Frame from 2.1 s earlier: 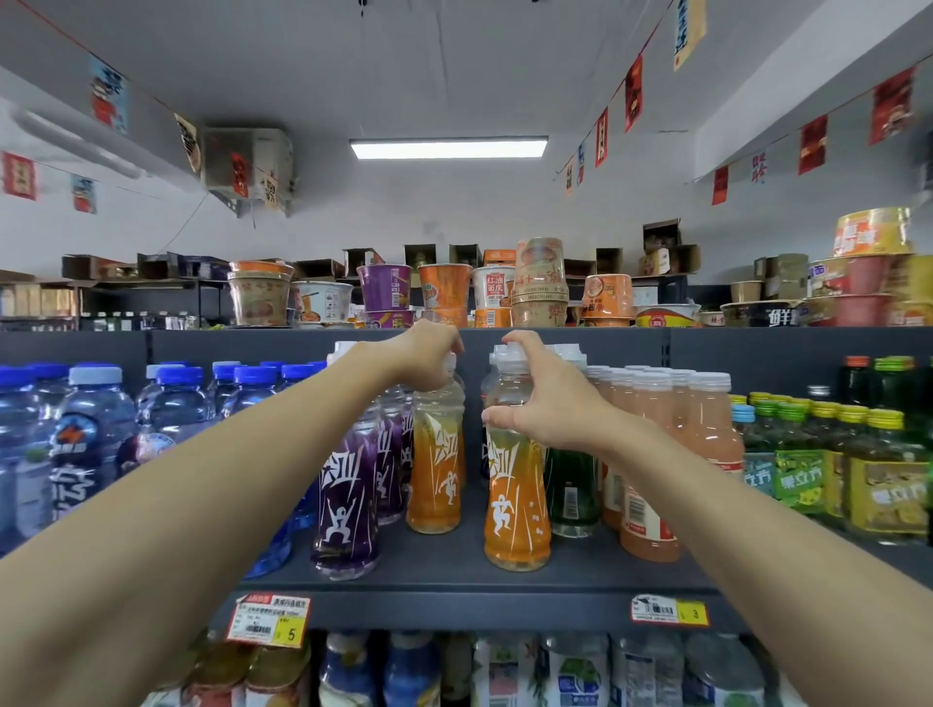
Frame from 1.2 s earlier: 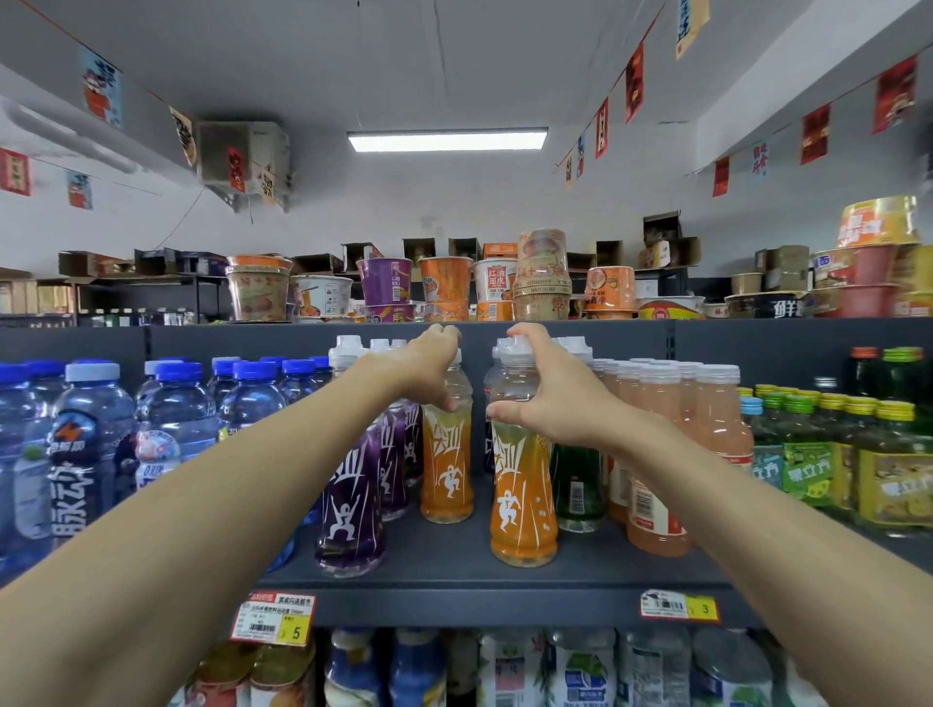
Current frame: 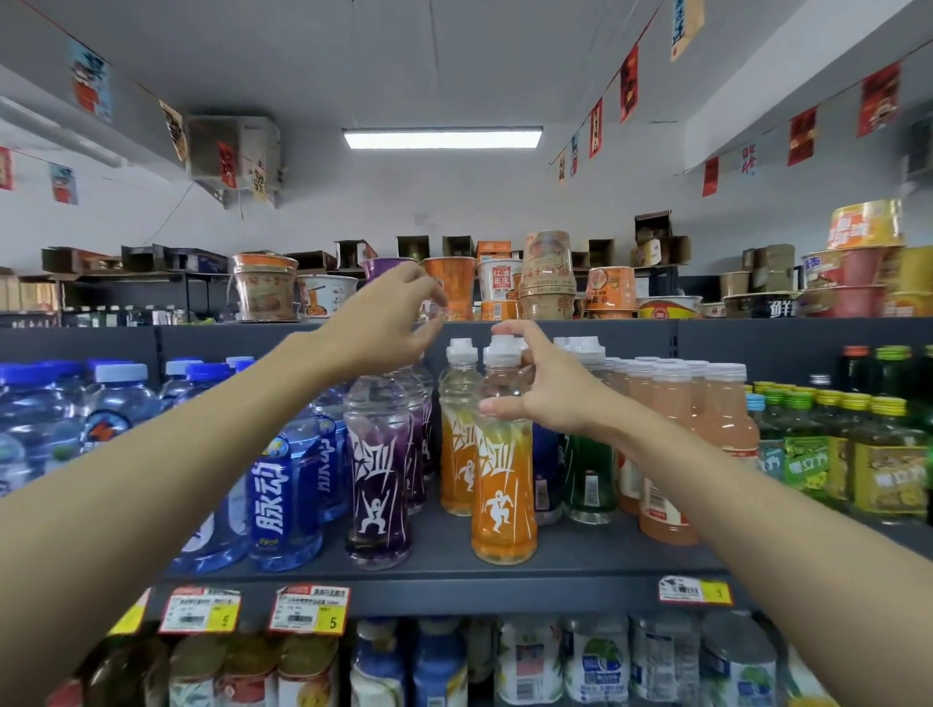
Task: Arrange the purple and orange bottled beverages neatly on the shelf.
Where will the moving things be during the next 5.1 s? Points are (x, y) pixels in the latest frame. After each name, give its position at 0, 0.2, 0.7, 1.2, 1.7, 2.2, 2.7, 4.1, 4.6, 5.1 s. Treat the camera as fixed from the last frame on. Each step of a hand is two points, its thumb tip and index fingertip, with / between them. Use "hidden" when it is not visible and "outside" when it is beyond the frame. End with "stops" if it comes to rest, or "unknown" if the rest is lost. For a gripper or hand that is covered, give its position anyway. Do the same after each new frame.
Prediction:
orange sports drink bottle: (504, 464) (463, 463) (457, 465) (455, 466) (459, 466) (465, 468) (468, 466) (471, 474) stops
blue sports drink bottle: (547, 459) (547, 459) (547, 459) (547, 459) (547, 459) (533, 442) (602, 458) stops
blue sports drink bottle: hidden hidden hidden hidden hidden hidden (533, 423) (548, 437) stops
left hand: (444, 319)/(446, 299) (414, 350)/(403, 313) (406, 374)/(398, 328) (405, 373)/(397, 327) (488, 369)/(481, 306) (491, 374)/(488, 340) (491, 360)/(488, 340) (559, 424)/(545, 346) (550, 419)/(534, 361) (545, 419)/(535, 359)
right hand: (478, 405)/(494, 327) (450, 406)/(463, 333) (453, 431)/(468, 331) (456, 430)/(470, 329) (548, 381)/(545, 326) (496, 394)/(519, 335) (571, 401)/(578, 335) (581, 403)/(587, 335) stops

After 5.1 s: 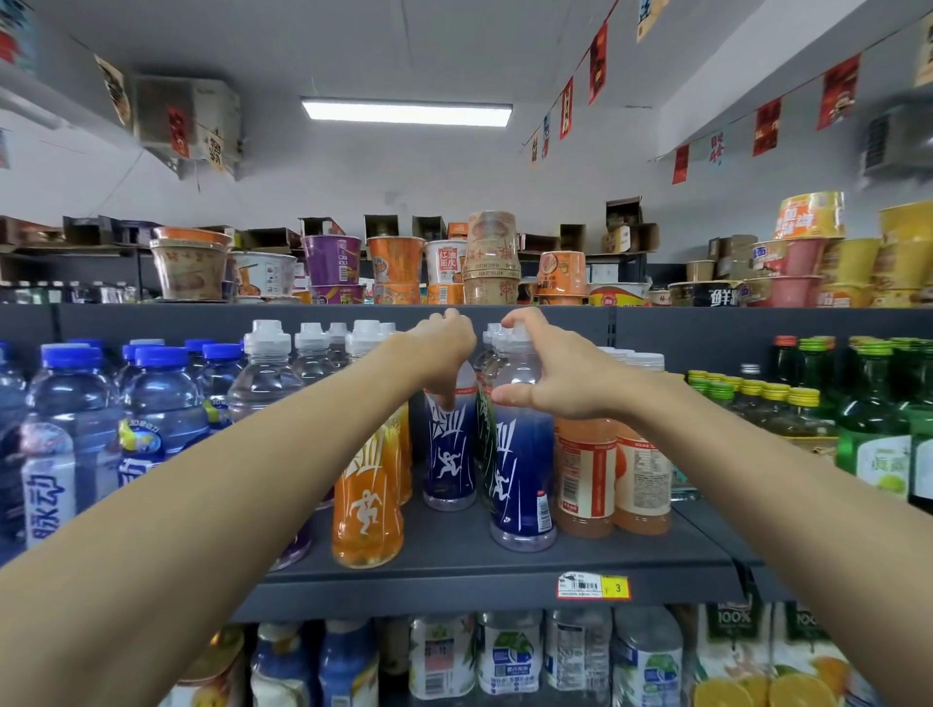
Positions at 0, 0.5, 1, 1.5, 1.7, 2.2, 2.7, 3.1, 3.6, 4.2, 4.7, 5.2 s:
blue sports drink bottle: (522, 446) (513, 445) (456, 449) (453, 451) stops
blue sports drink bottle: (449, 430) (425, 441) (425, 441) (425, 441) (425, 441) (425, 441) hidden hidden hidden hidden hidden hidden
green sports drink bottle: (515, 445) (515, 445) (515, 445) (515, 445) (515, 445) (515, 445) (515, 433) (525, 446) (555, 456) stops
left hand: (464, 409)/(458, 346) (488, 337)/(479, 289) (411, 350)/(399, 318) (409, 354)/(399, 325) (409, 355)/(399, 328) (416, 350)/(408, 314) (474, 355)/(467, 336) (473, 349)/(463, 337) (512, 307)/(502, 311) (489, 354)/(511, 320) (522, 341)/(518, 336) (526, 351)/(516, 334)
right hand: (492, 391)/(503, 318) (490, 389)/(494, 317) (431, 398)/(449, 316) (441, 411)/(448, 314) (447, 412)/(449, 313) (451, 417)/(450, 312) (484, 363)/(500, 319) (503, 356)/(501, 329) (541, 354)/(530, 329) stops

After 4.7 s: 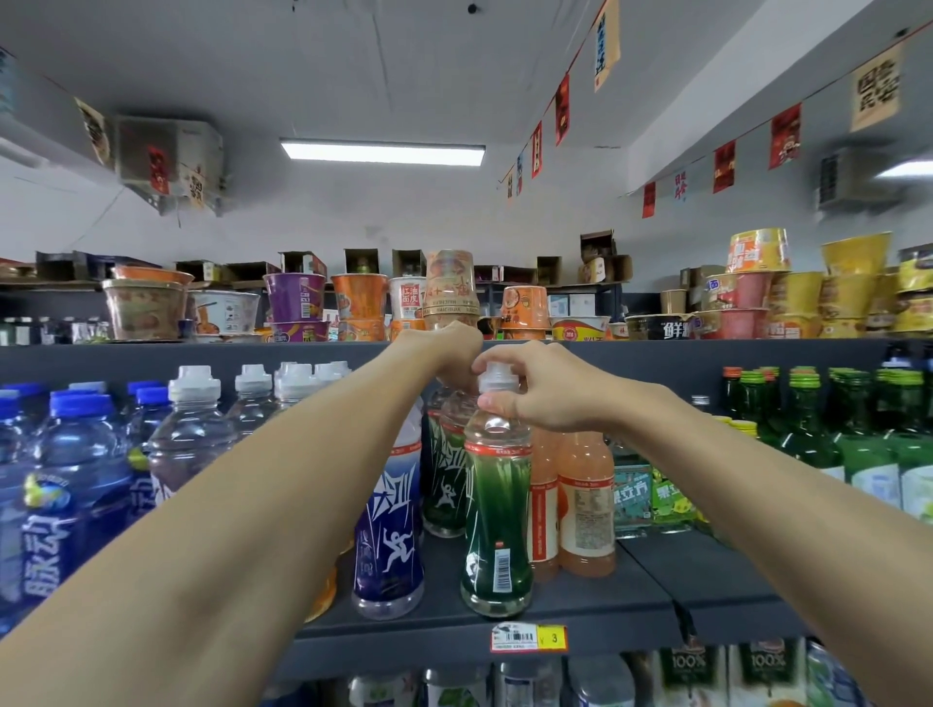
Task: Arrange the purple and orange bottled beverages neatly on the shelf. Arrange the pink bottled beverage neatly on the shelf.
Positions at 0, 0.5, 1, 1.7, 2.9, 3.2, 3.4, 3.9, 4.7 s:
green sports drink bottle: (497, 499) (496, 497) (499, 498) (482, 494) (461, 497) (460, 493) (463, 491) (464, 498) (468, 504)
green sports drink bottle: (448, 459) (451, 470) (451, 469) (430, 474) (430, 474) (430, 474) hidden hidden hidden
pink C100 juice bottle: (544, 499) (544, 499) (544, 499) (544, 499) (544, 499) (544, 499) (544, 499) (523, 487) (601, 516)
left hand: (466, 379)/(461, 375) (470, 389)/(462, 372) (461, 404)/(459, 370) (443, 345)/(442, 347) (420, 385)/(421, 386) (417, 386)/(418, 383) (426, 373)/(422, 354) (482, 380)/(480, 353) (538, 361)/(545, 337)
right hand: (478, 395)/(469, 364) (479, 395)/(468, 365) (484, 395)/(473, 365) (477, 396)/(454, 370) (458, 409)/(443, 361) (455, 408)/(442, 358) (471, 391)/(468, 337) (501, 405)/(518, 393) (591, 415)/(572, 403)

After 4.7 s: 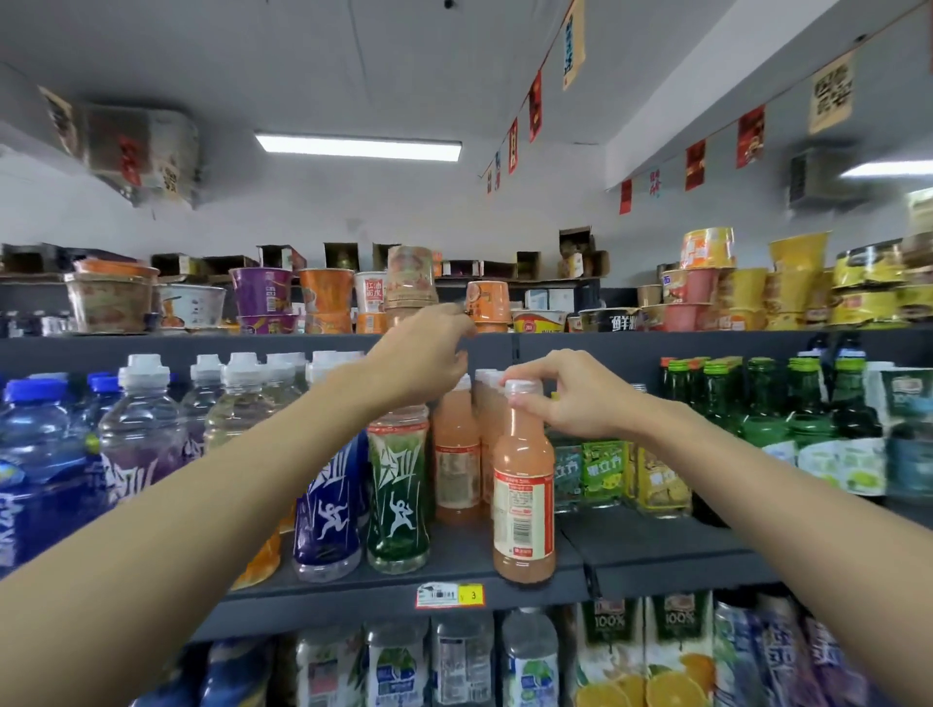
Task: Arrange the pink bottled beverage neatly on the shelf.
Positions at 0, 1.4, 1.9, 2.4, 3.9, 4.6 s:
pink C100 juice bottle: (523, 488) (552, 481) (549, 482) (549, 483) (470, 480) (473, 479)
pink C100 juice bottle: (493, 452) (493, 452) (493, 452) (493, 452) (493, 452) (517, 465)
left hand: (464, 349)/(474, 328) (472, 397)/(459, 380) (473, 413)/(472, 374) (472, 426)/(469, 390) (444, 360)/(463, 349) (489, 416)/(477, 378)
right hand: (508, 397)/(496, 387) (530, 401)/(511, 386) (530, 401)/(515, 389) (531, 401)/(513, 383) (471, 407)/(460, 374) (495, 407)/(498, 368)

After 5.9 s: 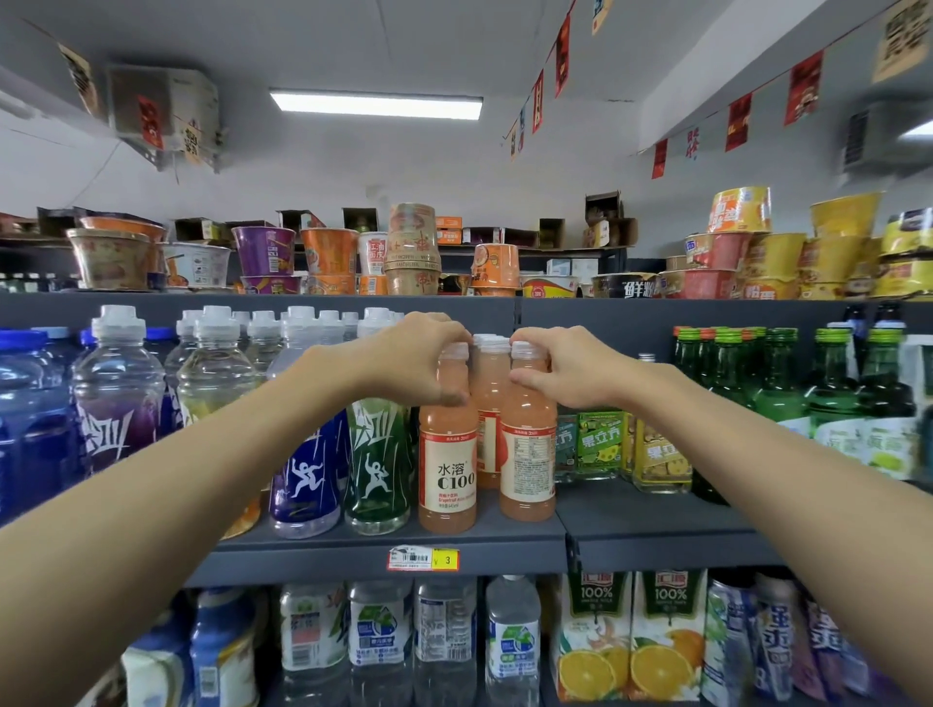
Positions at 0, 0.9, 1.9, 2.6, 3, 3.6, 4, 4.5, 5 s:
pink C100 juice bottle: (528, 434) (561, 436) (559, 439) (516, 440) stops
pink C100 juice bottle: (490, 415) (501, 419) (501, 421) (487, 392) stops
left hand: (473, 394)/(472, 334) (518, 355)/(506, 337) (516, 367)/(513, 333) (475, 349)/(490, 346) (471, 350)/(488, 326) (467, 359)/(481, 351) (465, 359)/(478, 355) (465, 360)/(479, 358) (467, 360)/(482, 364)
right hand: (509, 371)/(510, 336) (536, 374)/(533, 347) (537, 375)/(533, 336) (510, 380)/(488, 345) (497, 392)/(512, 382) (493, 456)/(512, 416) (497, 454)/(504, 418) (494, 497)/(513, 459) (496, 494)/(513, 458)

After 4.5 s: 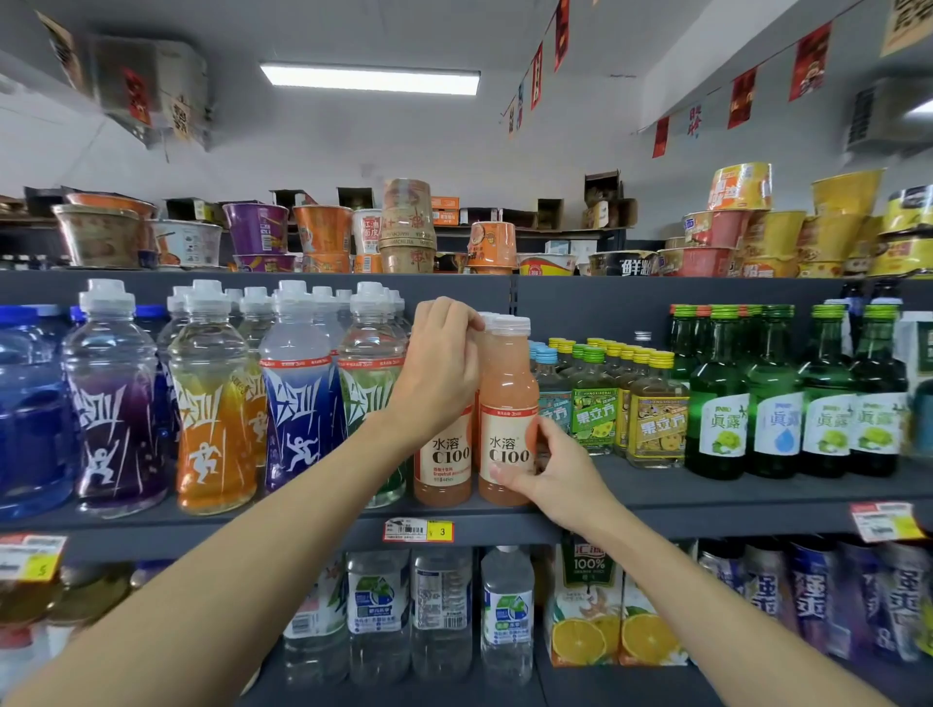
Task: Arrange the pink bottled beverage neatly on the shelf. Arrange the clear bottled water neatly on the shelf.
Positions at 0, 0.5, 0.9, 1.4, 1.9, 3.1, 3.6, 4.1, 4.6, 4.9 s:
pink C100 juice bottle: (443, 431) (447, 428) (451, 410) stops
small clear water bottle: (507, 614) (507, 614) (507, 614) (507, 614) (506, 599) (521, 621) stops
left hand: (460, 335)/(474, 333) (462, 334)/(477, 339) (462, 391)/(458, 332) (432, 564)/(434, 529) outside/(420, 678) (487, 641)/(418, 660) (476, 665)/(412, 650) (457, 689)/(418, 641) (484, 683)/(419, 656) (487, 687)/(408, 662)
right hand: (489, 470)/(508, 434) (491, 467)/(508, 433) (490, 497)/(523, 426) (531, 582)/(539, 547) (481, 630)/(539, 622) (515, 686)/(550, 645) stops

